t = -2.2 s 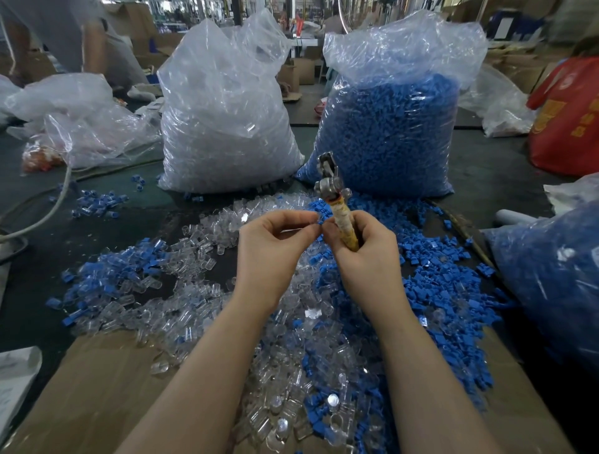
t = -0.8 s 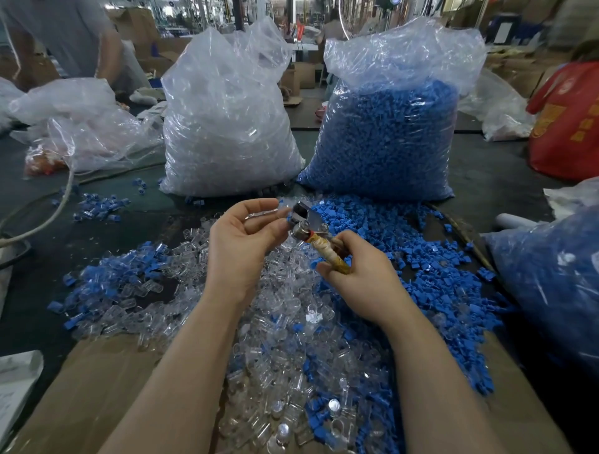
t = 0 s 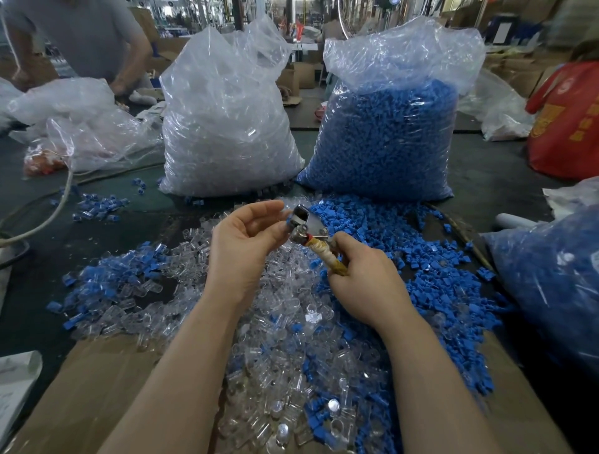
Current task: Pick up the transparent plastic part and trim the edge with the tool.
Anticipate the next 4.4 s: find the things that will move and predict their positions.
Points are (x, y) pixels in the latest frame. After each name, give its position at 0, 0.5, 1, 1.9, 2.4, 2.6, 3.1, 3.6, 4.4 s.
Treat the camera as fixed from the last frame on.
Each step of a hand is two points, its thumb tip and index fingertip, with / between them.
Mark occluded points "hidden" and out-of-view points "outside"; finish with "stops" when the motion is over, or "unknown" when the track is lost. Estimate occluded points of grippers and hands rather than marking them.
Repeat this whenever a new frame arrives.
pliers with taped handles: (316, 243) (342, 235) (345, 250) (345, 237) (351, 217) (355, 210) (349, 216) (343, 249) (356, 217)
transparent plastic part: (280, 217) (145, 226) hidden hidden hidden hidden hidden hidden hidden
transparent plastic part: hidden hidden hidden (269, 271) (281, 246) (301, 240) (300, 230) (280, 226) (297, 233)
left hand: (293, 227)/(286, 206) (143, 222)/(148, 223) (138, 225)/(154, 222) (258, 276)/(268, 266) (283, 248)/(284, 241) (300, 249)/(303, 235) (299, 244)/(299, 226) (281, 235)/(275, 222) (301, 246)/(294, 229)
right hand: (334, 271)/(332, 261) (350, 254)/(354, 249) (359, 271)/(368, 268) (362, 259)/(366, 260) (341, 240)/(356, 253) (338, 238)/(345, 246) (343, 238)/(348, 242) (354, 267)/(366, 270) (343, 235)/(349, 248)

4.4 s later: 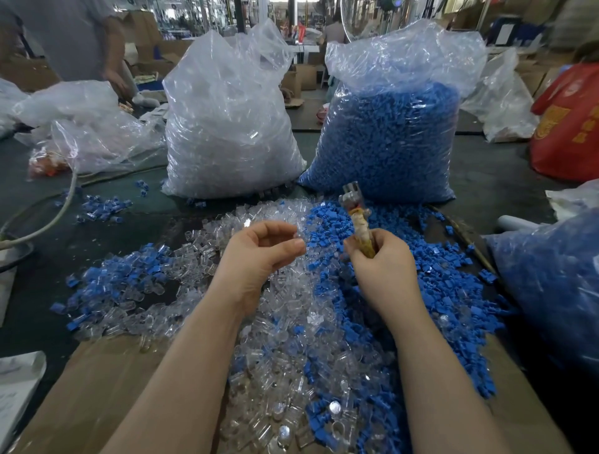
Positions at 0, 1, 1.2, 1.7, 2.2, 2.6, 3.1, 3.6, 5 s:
pliers with taped handles: (358, 219) (351, 212) (346, 214) (342, 216) (339, 215) (339, 216) (338, 215) (345, 215) (326, 230)
transparent plastic part: (299, 235) (313, 241) (309, 237) (302, 240) (314, 232) (314, 231) (313, 231) (305, 223) (312, 236)
left hand: (303, 248)/(296, 231) (317, 249)/(309, 235) (314, 249)/(309, 228) (316, 249)/(317, 236) (319, 238)/(316, 228) (317, 237)/(316, 227) (317, 237)/(317, 226) (309, 232)/(305, 218) (316, 240)/(317, 235)
right hand: (345, 237)/(351, 251) (325, 241)/(331, 239) (327, 240)/(328, 239) (322, 240)/(328, 235) (320, 238)/(327, 236) (323, 236)/(329, 243) (322, 234)/(328, 248) (328, 234)/(331, 244) (322, 249)/(326, 248)

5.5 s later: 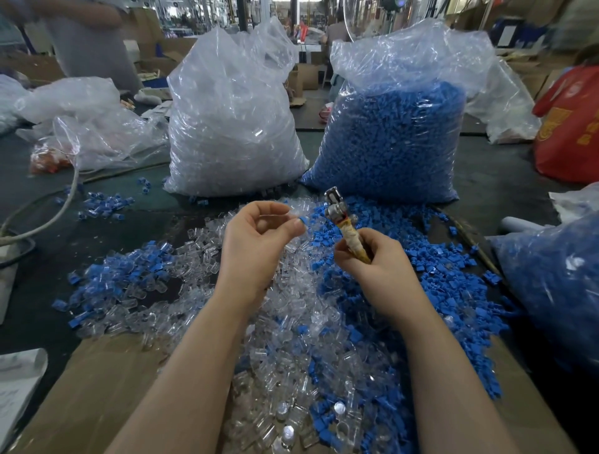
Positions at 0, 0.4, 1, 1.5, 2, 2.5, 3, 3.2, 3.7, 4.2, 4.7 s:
pliers with taped handles: (346, 227) (331, 243) (329, 244) (342, 237) (382, 245) (380, 255) (370, 230) (362, 225) (358, 215) (350, 215) (351, 215)
transparent plastic part: (292, 216) (291, 214) (295, 215) (233, 207) hidden hidden hidden hidden hidden hidden hidden
transparent plastic part: hidden hidden hidden hidden hidden hidden hidden (282, 254) (310, 240) (320, 237) (321, 234)
left hand: (303, 225)/(289, 211) (298, 225)/(291, 207) (301, 227)/(295, 208) (230, 211)/(238, 206) (119, 255)/(136, 237) (272, 262)/(278, 256) (274, 268)/(274, 276) (279, 252)/(280, 263) (314, 250)/(311, 236) (325, 245)/(321, 236) (322, 242)/(323, 228)
right hand: (334, 251)/(339, 254) (324, 268)/(331, 266) (340, 275)/(337, 270) (345, 256)/(348, 248) (395, 270)/(416, 259) (394, 277)/(404, 270) (365, 247)/(377, 251) (354, 242)/(362, 243) (339, 233)/(342, 238) (331, 234)/(338, 238) (331, 232)/(335, 240)

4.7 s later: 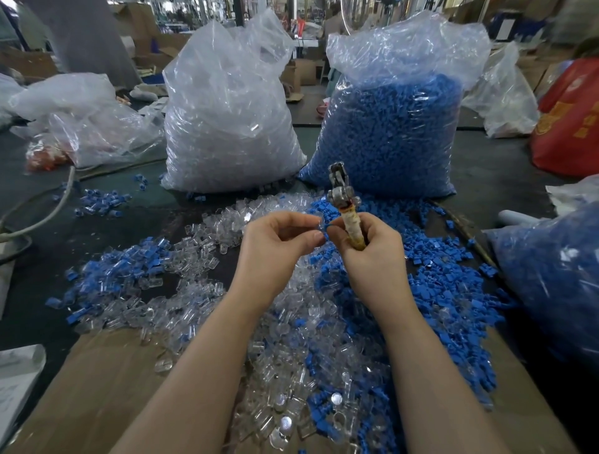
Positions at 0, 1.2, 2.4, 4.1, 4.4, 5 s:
pliers with taped handles: (347, 209) (344, 210) (332, 238) (377, 248) (377, 248) (369, 221)
transparent plastic part: (318, 227) (314, 222) (300, 213) hidden hidden hidden
left hand: (319, 236)/(319, 222) (320, 230)/(319, 212) (304, 224)/(299, 197) (174, 210)/(183, 209) (269, 251)/(281, 235) (288, 246)/(286, 250)
right hand: (328, 226)/(332, 233) (328, 225)/(331, 235) (330, 260)/(335, 260) (386, 270)/(397, 266) (388, 270)/(399, 271) (365, 234)/(370, 235)

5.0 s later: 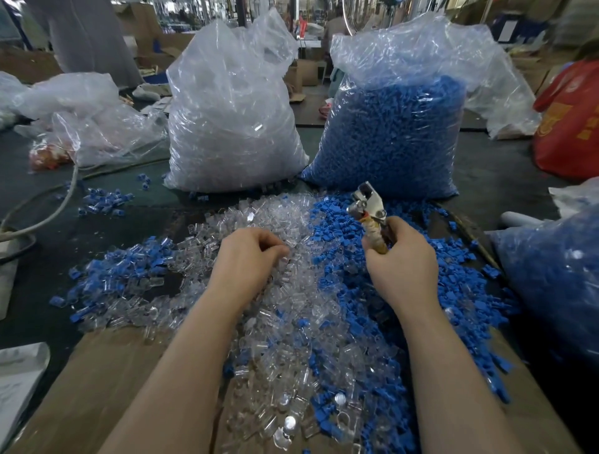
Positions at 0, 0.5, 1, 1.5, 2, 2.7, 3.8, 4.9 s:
pliers with taped handles: (371, 222) (359, 219) (361, 214) (370, 206) (362, 203) (355, 207) (335, 237) (337, 241)
transparent plastic part: hidden hidden (278, 245) (304, 216) (318, 226) (321, 219) (294, 211) (301, 218)
left hand: (290, 246)/(288, 250) (258, 266)/(272, 264) (280, 242)/(279, 239) (304, 226)/(305, 209) (327, 240)/(320, 212) (328, 231)/(328, 210) (307, 226)/(296, 197) (310, 226)/(300, 196)
right hand: (367, 236)/(372, 237) (350, 234)/(356, 238) (347, 230)/(353, 237) (345, 222)/(348, 228) (333, 220)/(335, 228) (332, 222)/(334, 229) (329, 259)/(334, 256) (348, 265)/(339, 259)

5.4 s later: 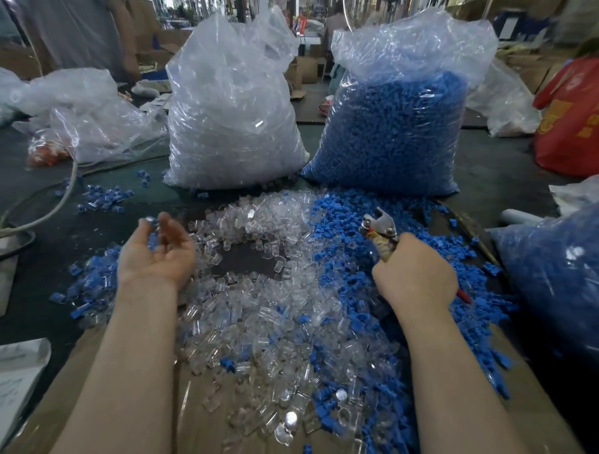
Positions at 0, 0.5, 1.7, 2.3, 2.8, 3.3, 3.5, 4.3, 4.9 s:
pliers with taped handles: (381, 239) (374, 247) (363, 218) (372, 200) (362, 202) (358, 203) (355, 205) (337, 231) (345, 216)
transparent plastic part: hidden hidden (307, 223) (320, 218) (320, 215) (322, 217) (321, 217) (302, 204) (310, 226)
left hand: (148, 213)/(160, 215) (257, 228)/(257, 223) (309, 234)/(304, 221) (324, 229)/(324, 216) (323, 227)/(326, 211) (329, 229)/(329, 210) (331, 227)/(330, 206) (307, 217)/(303, 193) (324, 231)/(327, 221)
right hand: (389, 258)/(399, 255) (384, 271)/(394, 269) (358, 233)/(357, 231) (340, 218)/(343, 217) (333, 218)/(337, 219) (330, 218)/(335, 220) (332, 220)/(332, 218) (327, 250)/(327, 244) (327, 231)/(329, 225)

